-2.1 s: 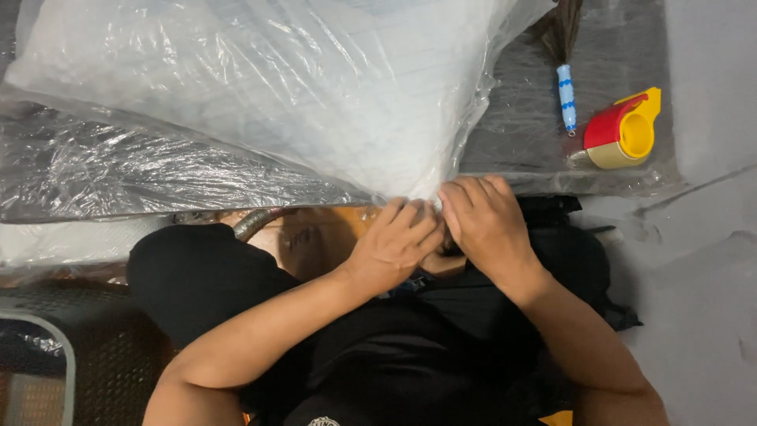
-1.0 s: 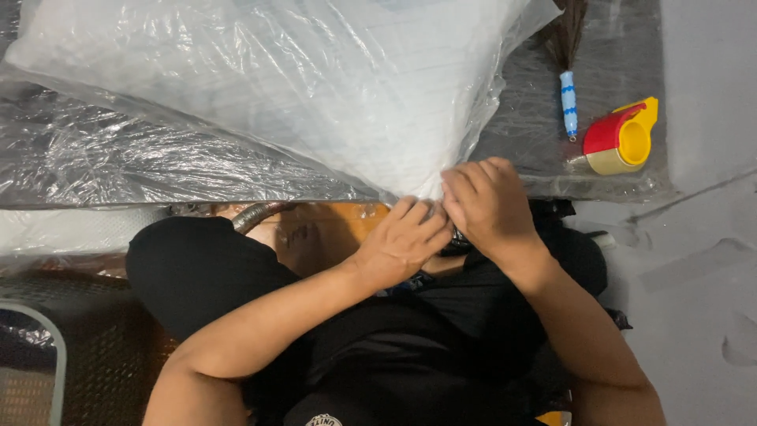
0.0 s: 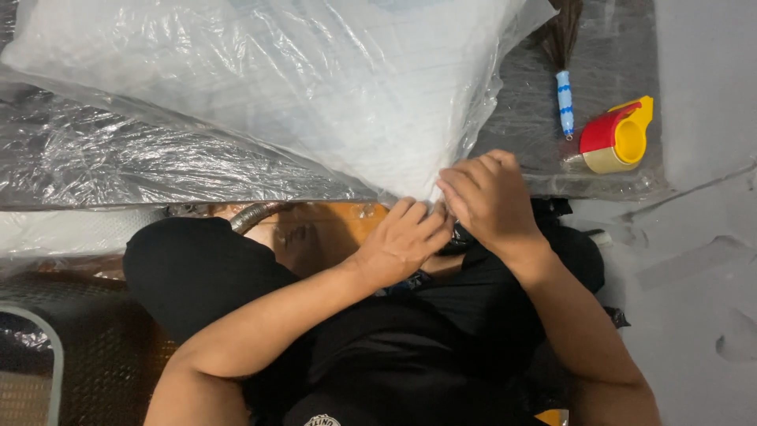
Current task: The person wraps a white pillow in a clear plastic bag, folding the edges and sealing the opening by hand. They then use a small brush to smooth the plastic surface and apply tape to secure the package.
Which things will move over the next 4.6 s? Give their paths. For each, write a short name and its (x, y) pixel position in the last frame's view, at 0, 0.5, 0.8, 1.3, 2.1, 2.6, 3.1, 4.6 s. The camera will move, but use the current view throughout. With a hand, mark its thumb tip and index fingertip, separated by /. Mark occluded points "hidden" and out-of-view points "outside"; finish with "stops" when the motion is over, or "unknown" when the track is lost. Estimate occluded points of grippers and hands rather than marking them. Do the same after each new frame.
white pillow in clear plastic bag: (298, 69) (300, 68) (300, 70) (298, 69) (295, 63) (291, 60) (297, 59) (302, 48)
strip of clear tape: hidden hidden hidden hidden (479, 187) (475, 205) (472, 202) (486, 202)
left hand: (449, 229)/(450, 220) (448, 227)/(454, 219) (449, 228)/(455, 221) (450, 229)/(455, 222) (466, 237)/(467, 221) (470, 240)/(461, 229) (482, 158)/(503, 141) (483, 210)/(482, 206)
right hand: (438, 186)/(442, 173) (456, 173)/(462, 170) (465, 174)/(466, 170) (445, 168)/(456, 167) (502, 169)/(496, 175) (508, 185)/(503, 191) (522, 181)/(505, 169) (511, 191)/(508, 198)

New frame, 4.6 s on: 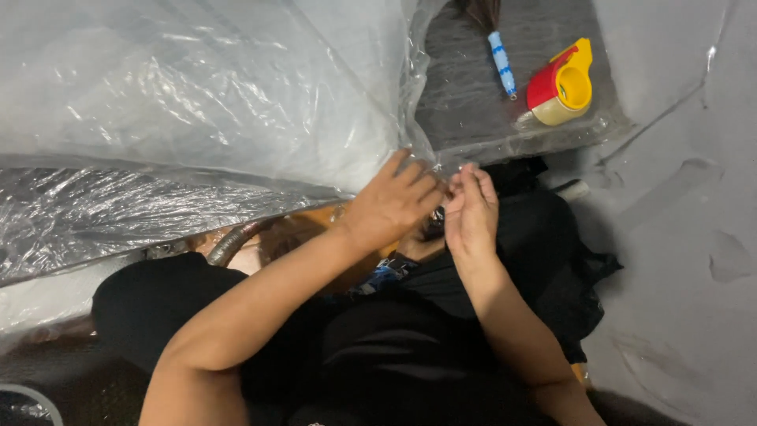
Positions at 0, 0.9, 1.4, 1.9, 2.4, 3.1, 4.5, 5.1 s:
white pillow in clear plastic bag: (225, 83) (233, 86) (230, 85) (240, 88) (235, 91) (238, 92) (235, 82) (247, 101)
strip of clear tape: (450, 183) (440, 186) (436, 195) (430, 205) (433, 210) (428, 209) (412, 203) (399, 219)
left hand: (437, 194)/(436, 190) (434, 224)/(423, 213) (422, 163)/(420, 162) (428, 154)/(426, 158) (426, 195)/(429, 181) (414, 179)/(417, 187) (415, 205)/(402, 206) (366, 238)/(367, 223)
right hand: (471, 168)/(469, 175) (471, 159)/(455, 156) (441, 173)/(433, 175) (439, 182)/(437, 193) (444, 188)/(438, 195) (448, 183)/(436, 198) (434, 187)/(425, 206) (429, 198)/(413, 215)

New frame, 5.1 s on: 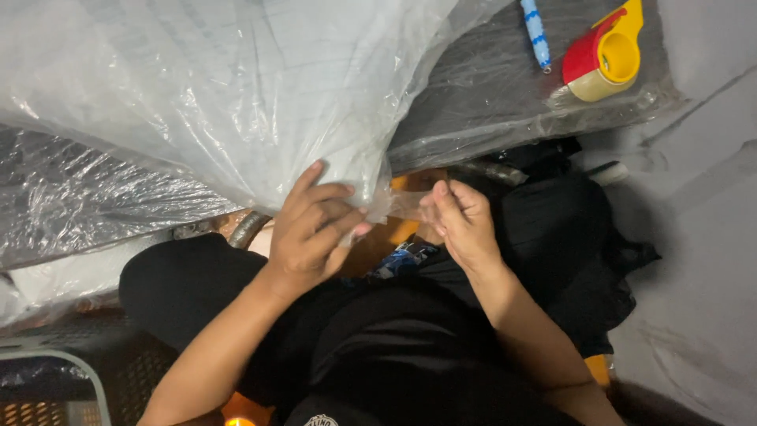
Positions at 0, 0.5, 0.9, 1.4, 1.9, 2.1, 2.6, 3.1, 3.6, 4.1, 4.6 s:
white pillow in clear plastic bag: (242, 77) (248, 89) (245, 94) (239, 94) (244, 91) (244, 89) (236, 91) (236, 91) (245, 91) stops
strip of clear tape: (408, 205) (406, 212) (400, 217) (393, 218) (392, 212) (390, 207) (391, 214) (396, 217) (397, 217) (388, 207) (391, 202)
left hand: (365, 230)/(368, 213) (376, 250)/(374, 242) (385, 261)/(380, 254) (375, 211)/(367, 212) (370, 203)/(360, 202) (368, 197)/(359, 199) (360, 185)/(349, 190) (357, 177)/(349, 185) (396, 244)/(363, 172) (362, 217)/(369, 217) (355, 216)/(366, 211)
right hand: (442, 184)/(424, 201) (455, 181)/(423, 193) (417, 197)/(409, 185) (399, 210)/(395, 207) (407, 198)/(398, 203) (406, 202)/(400, 209) (403, 213)/(404, 226) (449, 195)/(403, 215) (398, 225)/(393, 225) (403, 221)/(392, 215) (412, 220)/(398, 216)

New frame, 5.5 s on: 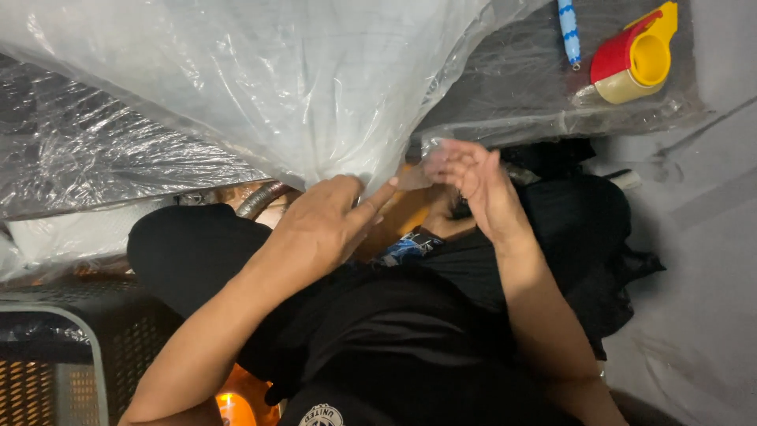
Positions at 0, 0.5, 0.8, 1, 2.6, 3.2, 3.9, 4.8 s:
white pillow in clear plastic bag: (272, 62) (255, 47) (231, 34) (231, 34) (279, 76) (260, 57) (245, 79) (243, 86)
strip of clear tape: (420, 169) (434, 169) (448, 130) (454, 74) (582, 72) (656, 32) (542, 44) (554, 36)
left hand: (377, 215)/(396, 181) (391, 119)/(393, 33) (449, 107)/outside (365, 181)/(315, 40) outside (505, 66)/(520, 35) (446, 133)/(454, 97) (438, 156)/(460, 116)
right hand: (493, 164)/(448, 143) (500, 169)/(474, 114) (425, 136)/(444, 90) (440, 82)/(461, 55) (632, 69)/(628, 38) (671, 33)/outside (529, 69)/(542, 63) (554, 34)/(541, 18)

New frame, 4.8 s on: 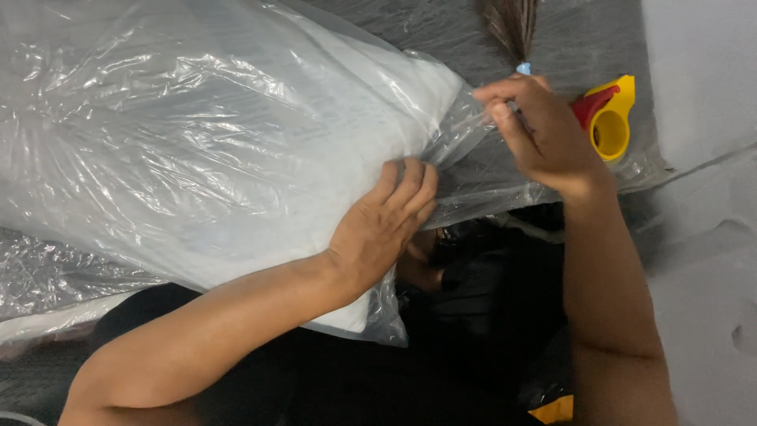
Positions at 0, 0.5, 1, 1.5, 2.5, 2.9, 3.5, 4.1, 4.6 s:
white pillow in clear plastic bag: (219, 148) (215, 148) (222, 148) (224, 150) (250, 136) stops
strip of clear tape: (494, 112) (483, 128) (524, 73) (634, 67) (585, 286) (452, 293) (391, 315) (336, 341) (212, 333)
left hand: (402, 217)/(419, 179) (404, 220)/(424, 180) (397, 228)/(424, 185) (408, 235)/(437, 185) (515, 316)/(524, 223) (447, 293)/(450, 288) (378, 310)/(392, 302) (337, 342)/(352, 330) (209, 340)/(211, 315)
right hand: (494, 111)/(482, 97) (452, 131)/(462, 129) (545, 54)/(545, 52) (688, 48)/(667, 58) (633, 288)/(649, 283) (452, 306)/(472, 305) (403, 332)/(403, 335) (324, 369)/(302, 320) outside/(211, 360)

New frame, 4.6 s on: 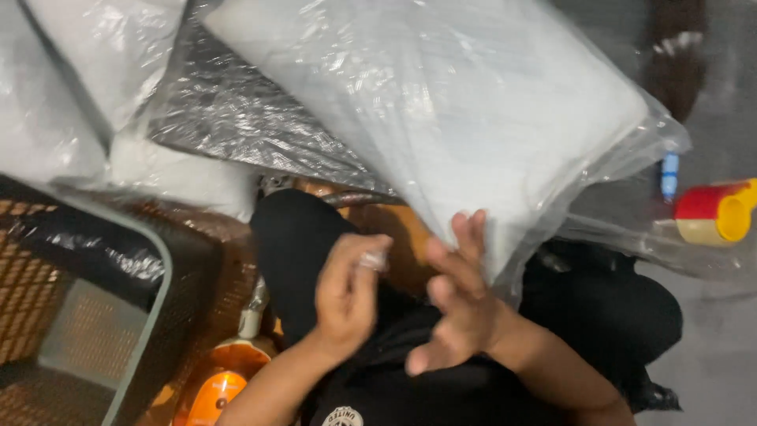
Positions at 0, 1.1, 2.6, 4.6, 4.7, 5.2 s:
white pillow in clear plastic bag: (450, 101) (454, 102) (418, 85) (385, 72) (372, 57) (381, 61)
left hand: (366, 264)/(380, 243) (277, 210)/(269, 205) (287, 184)/(277, 195) (587, 22)/outside (574, 74)/(537, 14) (532, 139)/(538, 60)
right hand: (420, 365)/(439, 279) (541, 252)/(581, 216) (594, 210)/(583, 206) (564, 190)/(598, 171) (557, 187)/(563, 173) (554, 210)/(555, 199)

